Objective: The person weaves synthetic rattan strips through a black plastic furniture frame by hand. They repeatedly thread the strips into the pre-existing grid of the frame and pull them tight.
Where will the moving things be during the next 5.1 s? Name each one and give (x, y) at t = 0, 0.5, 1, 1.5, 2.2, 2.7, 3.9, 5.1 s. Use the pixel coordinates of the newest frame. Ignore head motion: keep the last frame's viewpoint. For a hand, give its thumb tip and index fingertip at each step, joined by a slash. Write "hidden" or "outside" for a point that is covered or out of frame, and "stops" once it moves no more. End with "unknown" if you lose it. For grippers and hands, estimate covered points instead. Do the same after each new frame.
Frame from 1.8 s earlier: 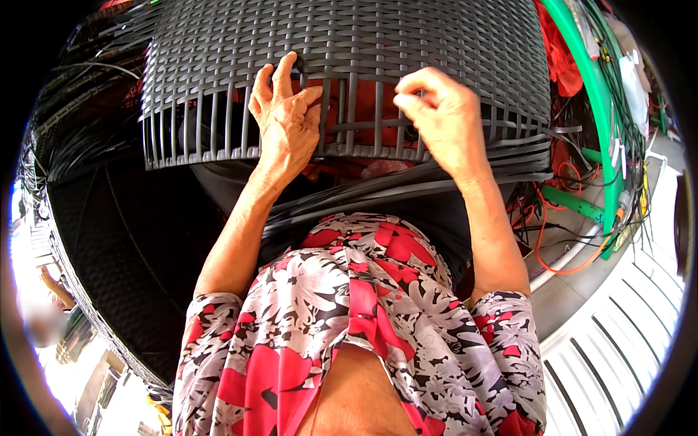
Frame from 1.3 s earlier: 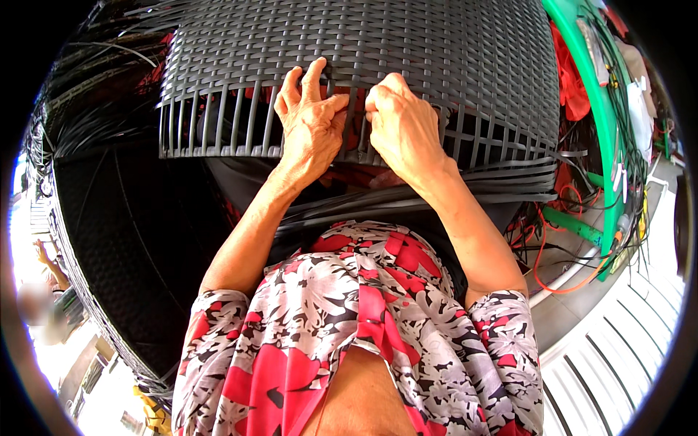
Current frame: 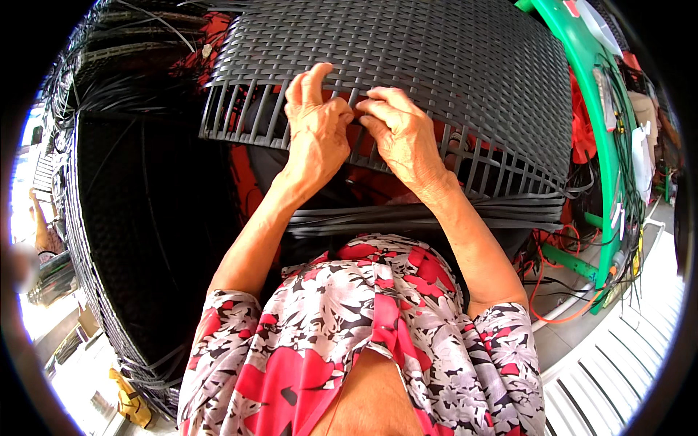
black synthetic rattan strip: (356, 112) (335, 102) (315, 103) (303, 100) (288, 97) (266, 93) (250, 91) (195, 85)
left hand: (341, 114)/(348, 110) (322, 117)/(328, 108) (293, 108)/(301, 95) (288, 105)/(290, 94) (269, 98)/(268, 89) (240, 102)/(242, 93) (232, 98)/(227, 96) (73, 94)/(72, 96)
right hand: (366, 117)/(365, 112) (348, 108)/(349, 109) (320, 102)/(326, 105) (309, 96)/(308, 86) (291, 92)/(291, 87) (268, 94)/(273, 92) (248, 96)/(253, 97) (386, 152)/(406, 109)

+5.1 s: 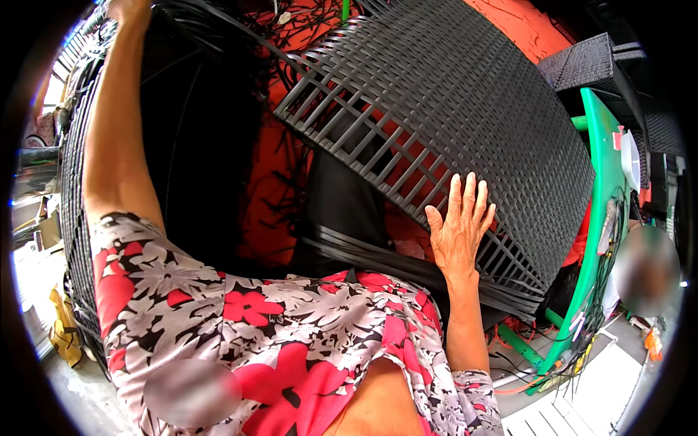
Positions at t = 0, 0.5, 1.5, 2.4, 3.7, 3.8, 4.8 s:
black synthetic rattan strip: (273, 49) (319, 90) (311, 96) (320, 85) (385, 124) (409, 138) hidden
left hand: outside (278, 62)/(286, 71) (260, 54)/(260, 57) (292, 56)/(283, 59) (361, 68)/(344, 52) (403, 102)/(397, 87) (456, 172)/(443, 161)
right hand: (428, 207)/(459, 178) (411, 198)/(446, 170) (489, 227)/(502, 208) (397, 144)/(398, 119) (511, 302)/(517, 301) (507, 303)/(514, 302) (461, 216)/(471, 210)

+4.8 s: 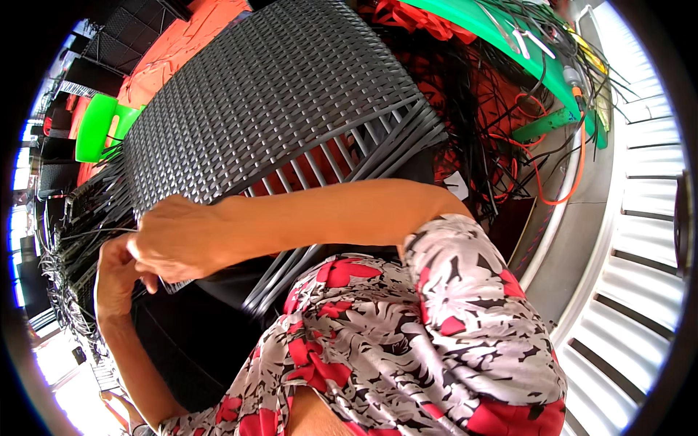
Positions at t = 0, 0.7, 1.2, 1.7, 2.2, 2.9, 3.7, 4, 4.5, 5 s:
black synthetic rattan strip: (294, 155) (410, 173) (402, 183) (411, 173) (402, 145) (386, 115) (353, 105) (361, 56) (301, 50) (478, 96)
left hand: (153, 253)/(156, 252) (354, 185)/(353, 188) (352, 191)/(350, 189) (370, 182)/(370, 182) (361, 159)/(360, 156) (351, 131)/(353, 129) (343, 119)/(351, 122) (349, 129)/(355, 134) (352, 144)/(356, 143) (336, 176)/(338, 171)
right hand: (162, 269)/(171, 251) (541, 101)/(534, 87) (457, 183)/(466, 177) (437, 136)/(440, 130) (436, 97)/(436, 101) (443, 106)/(426, 60) (375, 76)/(344, 50) (437, 90)/(418, 69) (400, 149)/(391, 124) (550, 152)/(549, 150)

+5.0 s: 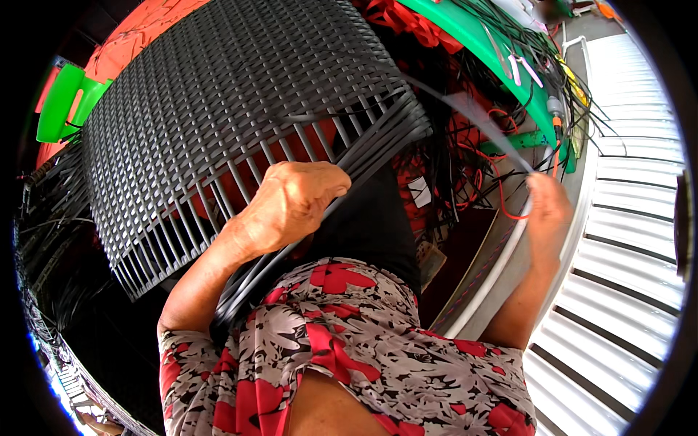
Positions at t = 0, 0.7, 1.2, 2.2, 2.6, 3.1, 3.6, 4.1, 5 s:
black synthetic rattan strip: (480, 120) (423, 58) (420, 95) (384, 84) (374, 108) (351, 103) (363, 108) (364, 104) (337, 130)
left hand: (340, 186)/(342, 181) (470, 173)/(469, 133) (363, 115)/(369, 105) (374, 99)/(375, 91) (347, 121)/(349, 111) (340, 100)/(341, 99) (349, 127)/(351, 117) (353, 126)/(355, 123) (322, 146)/(320, 137)
right hand: (537, 184)/(536, 181) (585, 114)/(578, 104) (453, 96)/(457, 100) (408, 86)/(398, 78) (390, 110)/(392, 111) (368, 114)/(362, 108) (380, 107)/(376, 102) (376, 110)/(372, 101) (359, 134)/(357, 128)

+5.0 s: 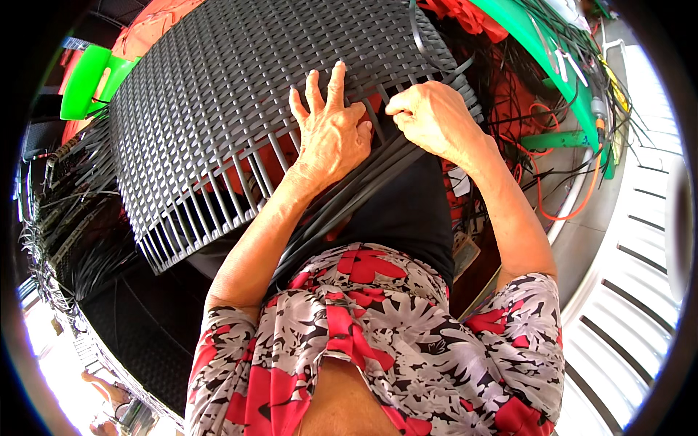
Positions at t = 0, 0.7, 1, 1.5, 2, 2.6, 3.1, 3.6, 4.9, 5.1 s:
black synthetic rattan strip: (377, 109) (340, 107) (346, 127) (325, 133) (315, 145) (283, 155) (281, 160) (267, 162) (248, 179) (241, 173)
left hand: (362, 125)/(359, 116) (328, 120)/(327, 107) (326, 139)/(327, 131) (315, 143)/(312, 142) (297, 155)/(298, 146) (266, 171)/(265, 162) (284, 174)/(256, 151) (277, 170)/(239, 143) (243, 187)/(238, 182) (233, 188)/(228, 175)
right hand: (401, 115)/(399, 109) (357, 111)/(355, 105) (362, 124)/(359, 124) (341, 134)/(333, 120) (325, 142)/(325, 140) (293, 159)/(294, 151) (292, 153)/(289, 149) (276, 164)/(283, 160) (254, 174)/(247, 164) (249, 173)/(249, 172)

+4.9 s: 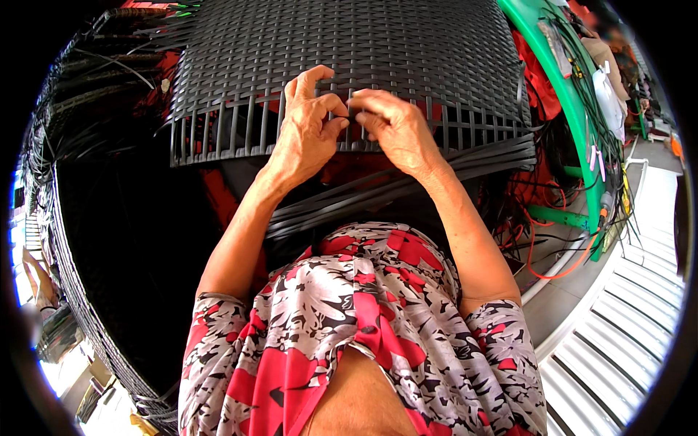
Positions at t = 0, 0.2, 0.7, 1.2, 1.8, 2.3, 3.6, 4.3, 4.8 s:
black synthetic rattan strip: (350, 117) (342, 109) (334, 113) (309, 110) (274, 113) (255, 116) (241, 118) (230, 111) (188, 123)
left hand: (338, 121)/(341, 113) (321, 119)/(327, 104) (319, 122)/(324, 112) (291, 128)/(298, 110) (258, 125)/(262, 112) (250, 126)/(253, 113) (228, 123)/(227, 114) (218, 124)/(218, 115) (179, 127)/(177, 124)
right hand: (361, 115)/(357, 104) (354, 112)/(351, 112) (344, 107)/(344, 100) (321, 114)/(322, 112) (286, 117)/(285, 114) (265, 115)/(259, 107) (253, 111)/(246, 97) (228, 112)/(233, 111) (199, 118)/(197, 112)

